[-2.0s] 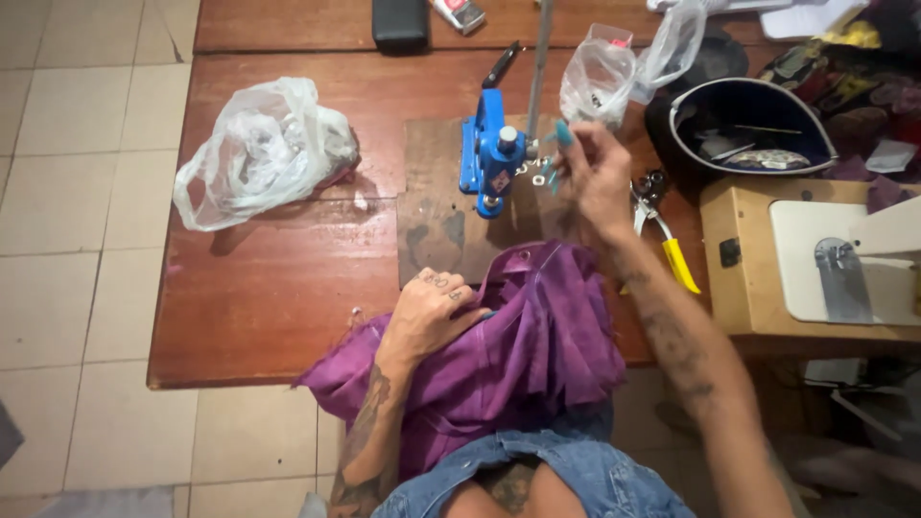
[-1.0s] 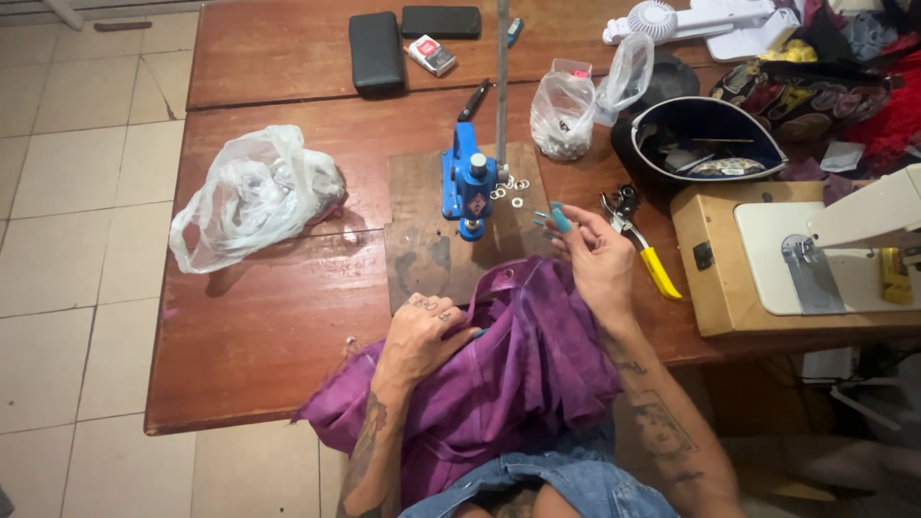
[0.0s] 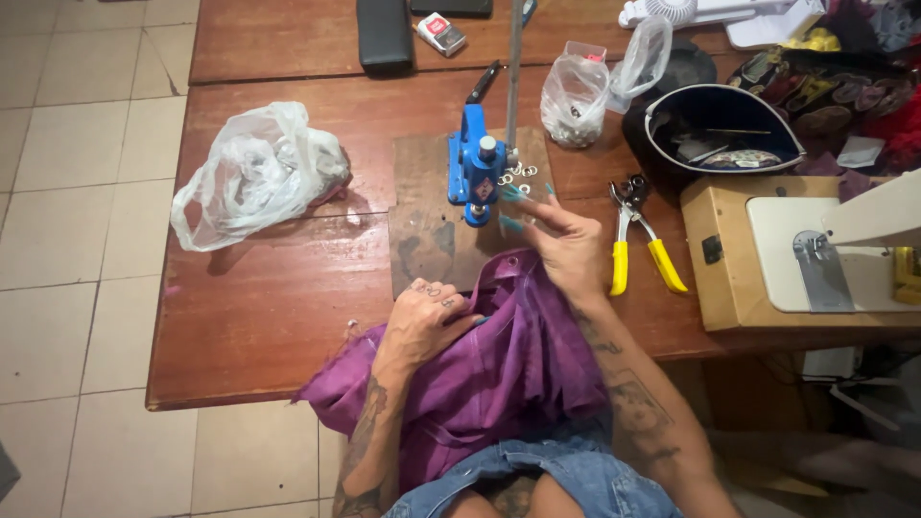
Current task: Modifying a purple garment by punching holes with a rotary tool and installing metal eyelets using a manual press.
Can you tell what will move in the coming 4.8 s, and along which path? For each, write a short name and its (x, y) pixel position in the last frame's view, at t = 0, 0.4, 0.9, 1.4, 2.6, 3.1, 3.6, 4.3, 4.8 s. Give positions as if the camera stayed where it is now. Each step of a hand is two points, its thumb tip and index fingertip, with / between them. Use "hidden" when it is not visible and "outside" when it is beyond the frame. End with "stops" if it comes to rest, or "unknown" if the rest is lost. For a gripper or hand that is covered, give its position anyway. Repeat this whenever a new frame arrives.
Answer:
purple garment: (472, 360) (470, 361) (471, 369) (487, 365) (479, 419) outside (491, 416) (488, 346) (481, 360)
small metal eyelet: (507, 206) (476, 211) (480, 212) (480, 212) (480, 212) (480, 212) (480, 212) (480, 212) hidden
left hand: (482, 314)/(466, 312) (484, 317)/(463, 314) (479, 316)/(461, 311) (436, 282)/(431, 282) (542, 347)/(551, 348) outside (525, 305)/(520, 312) (466, 235)/(468, 247) (451, 198)/(451, 216)
right hand: (513, 224)/(519, 201) (475, 214)/(481, 195) (494, 238)/(506, 201) (541, 273)/(535, 263) (570, 345)/(551, 351) (731, 449)/(685, 440) (554, 312)/(545, 303) (505, 227)/(504, 229) (492, 201)/(495, 211)

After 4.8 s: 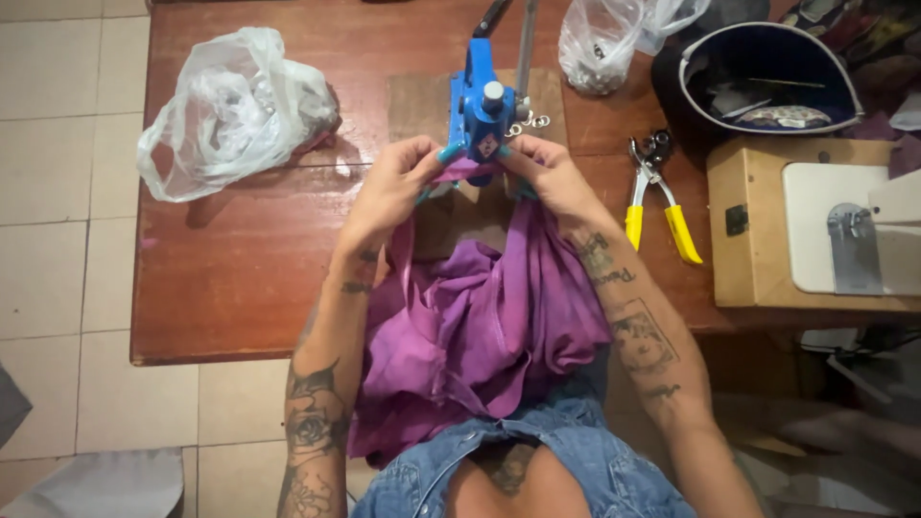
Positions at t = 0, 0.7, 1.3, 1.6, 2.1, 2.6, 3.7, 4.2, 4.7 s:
purple garment: (475, 331) (471, 335) (481, 331) (484, 331) (501, 318) (499, 307) (500, 310) (499, 307) (495, 318)
small metal washer ring: hidden hidden hidden hidden hidden hidden (557, 130) (522, 145) hidden
left hand: (450, 152)/(449, 172) (447, 161)/(447, 152) (491, 166)/(501, 143) (493, 168)/(496, 131) (494, 168)/(497, 139) (497, 166)/(503, 137) (495, 169)/(498, 136) (496, 169)/(496, 130) (487, 177)/(492, 139)
right hand: (497, 156)/(500, 168) (490, 163)/(495, 163) (492, 168)/(495, 155) (502, 160)/(504, 134) (540, 148)/(546, 124) (532, 132)/(579, 117) (563, 121)/(575, 134) (533, 151)/(539, 149) (473, 164)/(475, 159)

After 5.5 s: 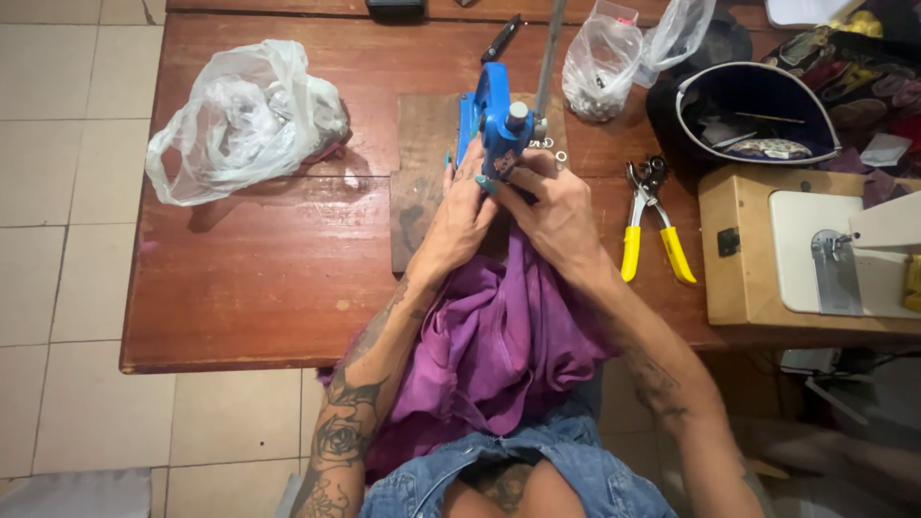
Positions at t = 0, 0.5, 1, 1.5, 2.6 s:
purple garment: (497, 338) (497, 341) (502, 338) (501, 337) (499, 362)
metal lever of blue eyelet press: (550, 58) (550, 58) (550, 58) (550, 58) (574, 47)
left hand: (498, 195)/(505, 153) (498, 193)/(503, 153) (497, 194)/(502, 150) (501, 191)/(488, 146) outside/(605, 9)

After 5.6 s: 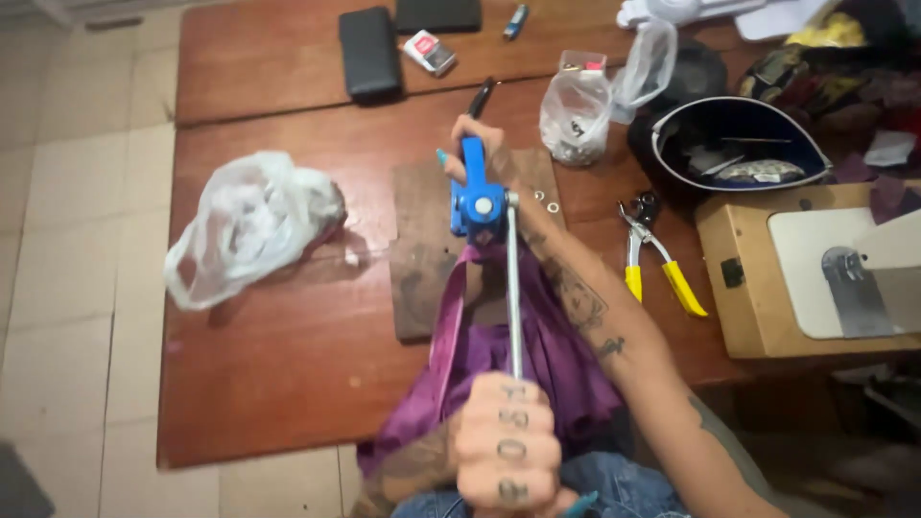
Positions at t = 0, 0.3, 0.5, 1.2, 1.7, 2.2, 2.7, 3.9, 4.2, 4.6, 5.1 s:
purple garment: (482, 353) (482, 353) (482, 353) (538, 480) outside outside outside (552, 486) outside (516, 476) (522, 439)
metal lever of blue eyelet press: (515, 309) (568, 218) (508, 122) (510, 141) stops
small metal eyelet: hidden hidden hidden hidden (539, 405) (560, 389) (577, 376) (548, 358) (543, 338) (536, 311) hidden
left hand: (518, 430)/(527, 432) (594, 144)/(595, 174) (532, 81)/(512, 103) (451, 302)/(457, 293) (514, 386)/(495, 378) (537, 402)/(551, 406) (534, 416)/(524, 350) (506, 346)/(512, 356) (440, 316)/(449, 301) (492, 368)/(487, 315) (483, 348)/(469, 356)
right hand: (444, 161)/(459, 155) (468, 206)/(482, 160) (518, 236)/(510, 180) (526, 279)/(518, 270) (595, 394)/(574, 388) (611, 423)/(597, 415) (620, 373)/(620, 371) (555, 365)/(554, 357) (586, 307)/(581, 309) (555, 319)/(551, 315) (555, 335)/(555, 317)

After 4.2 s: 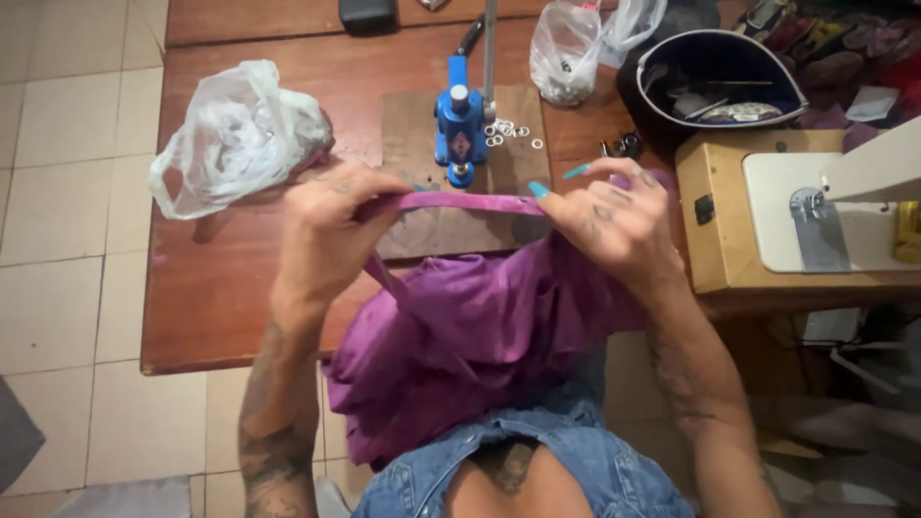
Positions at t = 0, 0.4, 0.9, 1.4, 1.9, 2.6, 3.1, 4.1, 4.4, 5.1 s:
purple garment: (468, 334) (464, 326) (481, 328) (486, 319) (479, 319) (477, 319) (469, 321) stops
small metal eyelet: (507, 237) (501, 211) hidden hidden hidden hidden hidden hidden hidden hidden
small metal eyelet: hidden hidden hidden hidden hidden hidden (530, 156) (518, 181) (521, 176) (509, 181)
left hand: (409, 207)/(416, 188) (458, 264)/(458, 219) (457, 264)/(444, 272) (449, 265)/(437, 279) stops
right hand: (543, 195)/(539, 199) (517, 213)/(515, 214) (523, 246)/(524, 230) (500, 146)/(504, 112) (498, 139)/(510, 132) (514, 160)/(555, 168) (535, 160)/(540, 157) (525, 182)/(533, 169) (531, 181)/(536, 170) (514, 189)/(524, 172)

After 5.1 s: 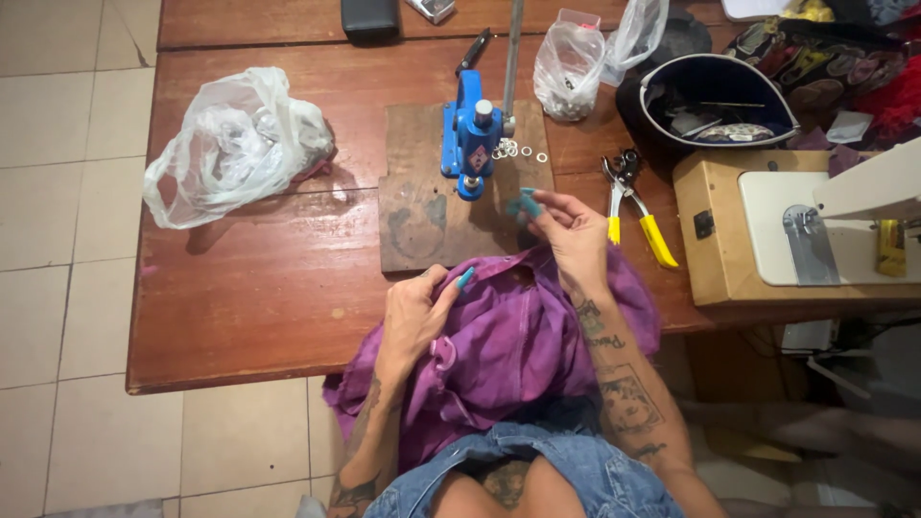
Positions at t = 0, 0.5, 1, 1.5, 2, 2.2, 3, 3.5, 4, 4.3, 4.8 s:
purple garment: (489, 342) (492, 343) (491, 341) (490, 337) (491, 337) (491, 338) (511, 351) (504, 349) (496, 342) stops
small metal eyelet: (522, 199) (529, 197) (512, 186) (475, 181) (469, 185) (475, 186) (475, 186) (475, 186) (475, 186) hidden hidden
left hand: (460, 280)/(448, 291) (462, 280)/(449, 293) (461, 281)/(448, 294) (462, 280)/(447, 293) (462, 282)/(446, 295) (462, 283)/(454, 289) (483, 258)/(485, 267) (497, 232)/(485, 262) (470, 208)/(466, 237) (457, 183)/(457, 204) (452, 174)/(451, 197)
right hand: (528, 206)/(537, 190) (534, 205)/(540, 190) (517, 193)/(533, 174) (481, 189)/(492, 172) (456, 195)/(467, 171) (476, 213)/(495, 172) (525, 252)/(519, 252) (518, 223)/(517, 211) (502, 195)/(506, 209) (490, 174)/(490, 189) (480, 172)/(486, 186)

